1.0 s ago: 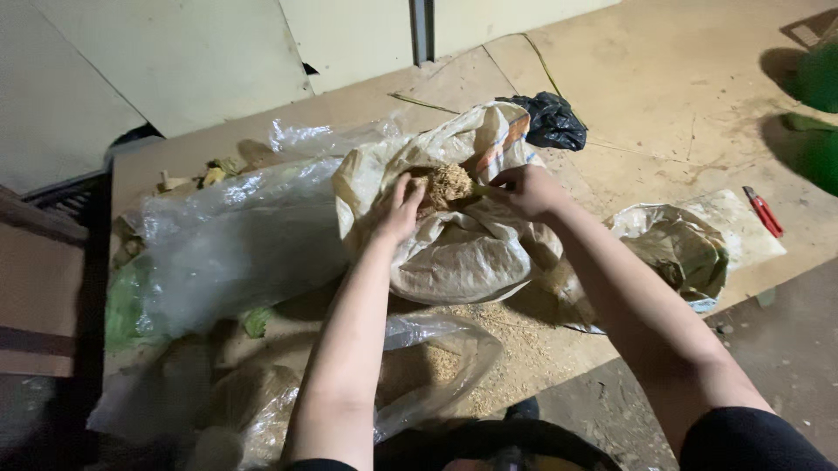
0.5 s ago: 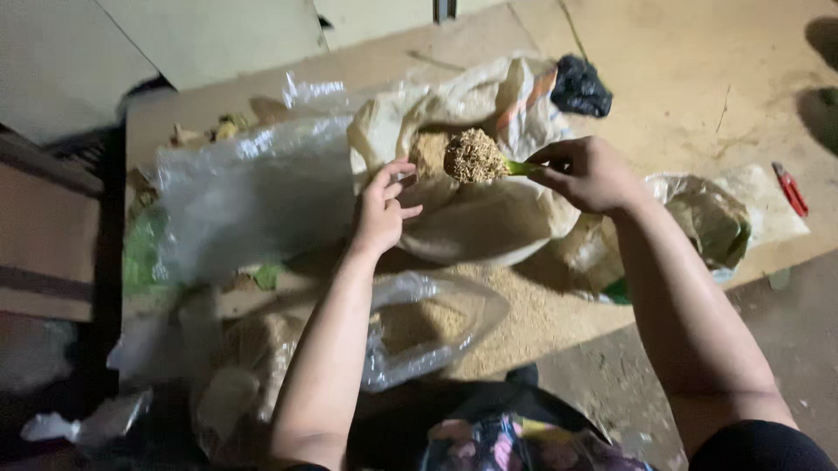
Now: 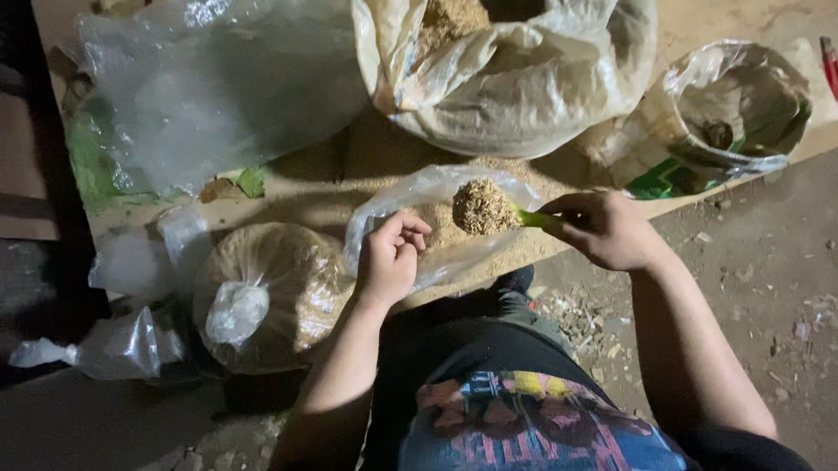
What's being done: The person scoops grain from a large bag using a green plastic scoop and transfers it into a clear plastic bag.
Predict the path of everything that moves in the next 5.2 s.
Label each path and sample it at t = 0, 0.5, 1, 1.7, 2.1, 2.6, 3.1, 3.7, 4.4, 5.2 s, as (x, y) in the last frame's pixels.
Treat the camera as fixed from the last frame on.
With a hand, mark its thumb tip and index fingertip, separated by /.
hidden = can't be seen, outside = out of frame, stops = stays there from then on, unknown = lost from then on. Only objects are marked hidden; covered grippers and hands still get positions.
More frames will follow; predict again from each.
green plastic scoop: (513, 215) (490, 221) (601, 60) (513, 3) (495, 2) (475, 1) (499, 2) outside (517, 16) (470, 211)
left hand: (405, 242)/(425, 231) (408, 230)/(431, 217) (428, 195)/(427, 162) (455, 87)/(448, 66) (456, 17)/outside (472, 38)/outside (486, 37)/outside (434, 19)/outside (395, 42)/(398, 26) (408, 237)/(410, 220)
right hand: (552, 226)/(544, 210) (518, 229)/(511, 213) (642, 92)/(639, 70) (550, 18)/(552, 22) outside outside (514, 11)/(523, 1) outside (564, 30)/outside (511, 229)/(518, 205)

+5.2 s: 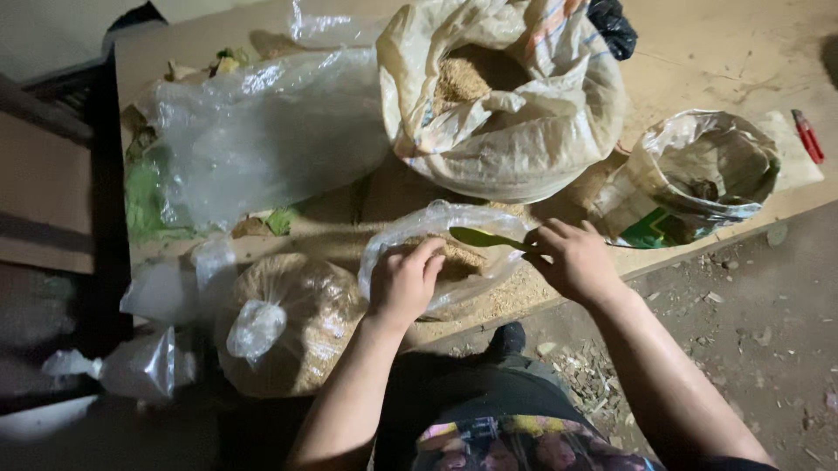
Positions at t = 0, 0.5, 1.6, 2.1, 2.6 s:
green plastic scoop: (494, 239) (547, 83) hidden hidden hidden
left hand: (438, 258)/(440, 242) (428, 235)/(418, 190) (474, 98)/(463, 72) (478, 111)/(449, 58) (464, 123)/(451, 64)
right hand: (532, 256)/(538, 234) (594, 113)/(581, 92) (528, 75)/(535, 60) (532, 72)/(520, 63) (513, 89)/(516, 78)

